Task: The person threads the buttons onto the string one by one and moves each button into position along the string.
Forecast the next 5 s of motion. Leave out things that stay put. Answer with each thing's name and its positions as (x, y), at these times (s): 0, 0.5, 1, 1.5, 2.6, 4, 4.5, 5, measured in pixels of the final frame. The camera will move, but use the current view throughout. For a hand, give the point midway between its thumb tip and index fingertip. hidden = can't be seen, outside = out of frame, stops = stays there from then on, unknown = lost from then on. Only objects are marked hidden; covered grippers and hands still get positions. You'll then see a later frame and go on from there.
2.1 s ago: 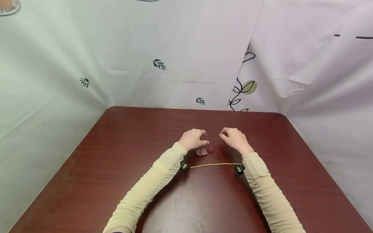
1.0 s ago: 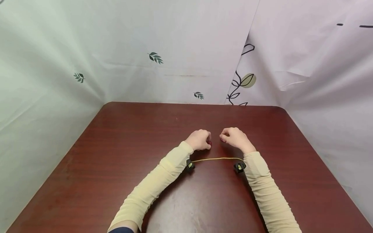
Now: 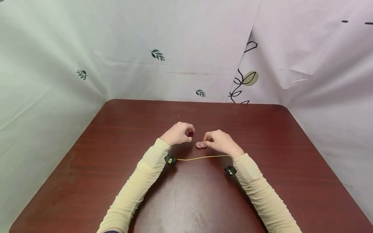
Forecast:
yellow string: (205, 157) (183, 160) (183, 156) (193, 154) (220, 142) stops
right hand: (202, 144) (186, 160) (188, 160) (190, 155) (199, 140) (199, 135) stops

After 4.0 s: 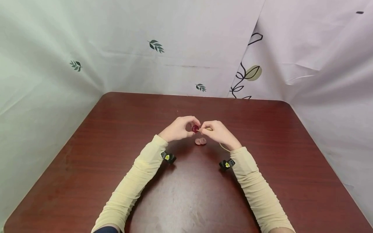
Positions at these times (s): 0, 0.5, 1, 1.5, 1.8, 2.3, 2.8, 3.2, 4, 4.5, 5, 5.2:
yellow string: (221, 145) (221, 146) (221, 146) (221, 146) (221, 146) (222, 146) (220, 145) (222, 144) (204, 134) stops
dark red button: (195, 128) (196, 128) (196, 128) (197, 128) (198, 126) (200, 126) (200, 126) (204, 131) (213, 139) (218, 140) (224, 144) (225, 145)
left hand: (194, 130) (194, 130) (195, 130) (197, 127) (197, 128) (197, 129) (196, 127) (194, 126) (180, 126) (174, 126) stops
right hand: (199, 133) (198, 133) (197, 133) (197, 130) (197, 129) (198, 128) (200, 129) (204, 132) (215, 139) (222, 141) (227, 144) (229, 145)

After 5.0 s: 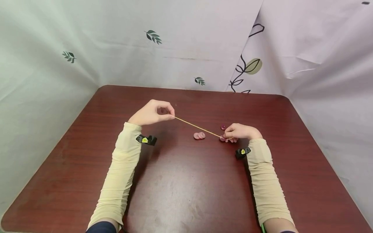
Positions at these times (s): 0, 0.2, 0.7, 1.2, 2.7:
yellow string: (203, 129) (203, 130) (205, 130) (207, 136) (214, 134)
left hand: (170, 118) (171, 118) (169, 118) (174, 122) (194, 122)
right hand: (226, 139) (228, 140) (230, 141) (231, 142) (201, 122)

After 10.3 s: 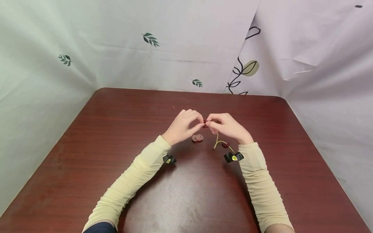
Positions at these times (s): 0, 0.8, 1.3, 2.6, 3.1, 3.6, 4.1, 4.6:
yellow string: (217, 141) (212, 138) (212, 136) (209, 129) (207, 130) (205, 133) (205, 136) (205, 138)
dark red button: (206, 124) (209, 124) (212, 124) (216, 133) (219, 135) (222, 140) stops
left hand: (201, 124) (197, 122) (195, 120) (180, 121) (171, 119) (170, 122) (172, 123) (177, 124)
right hand: (205, 126) (208, 124) (211, 125) (217, 133) (219, 136) (223, 140) (225, 141) (218, 133)

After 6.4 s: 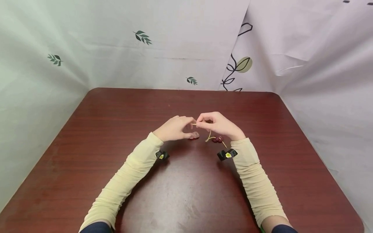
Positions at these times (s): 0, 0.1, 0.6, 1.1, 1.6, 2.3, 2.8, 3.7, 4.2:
yellow string: (208, 138) (209, 139) (210, 140) (209, 141) (210, 145) stops
left hand: (193, 130) (194, 132) (196, 143) (195, 142) (191, 139) (190, 132) (191, 129) (192, 131) (193, 131)
right hand: (195, 127) (195, 128) (198, 130) (197, 132) (198, 132) (201, 133) (199, 132) (196, 132) (195, 130)

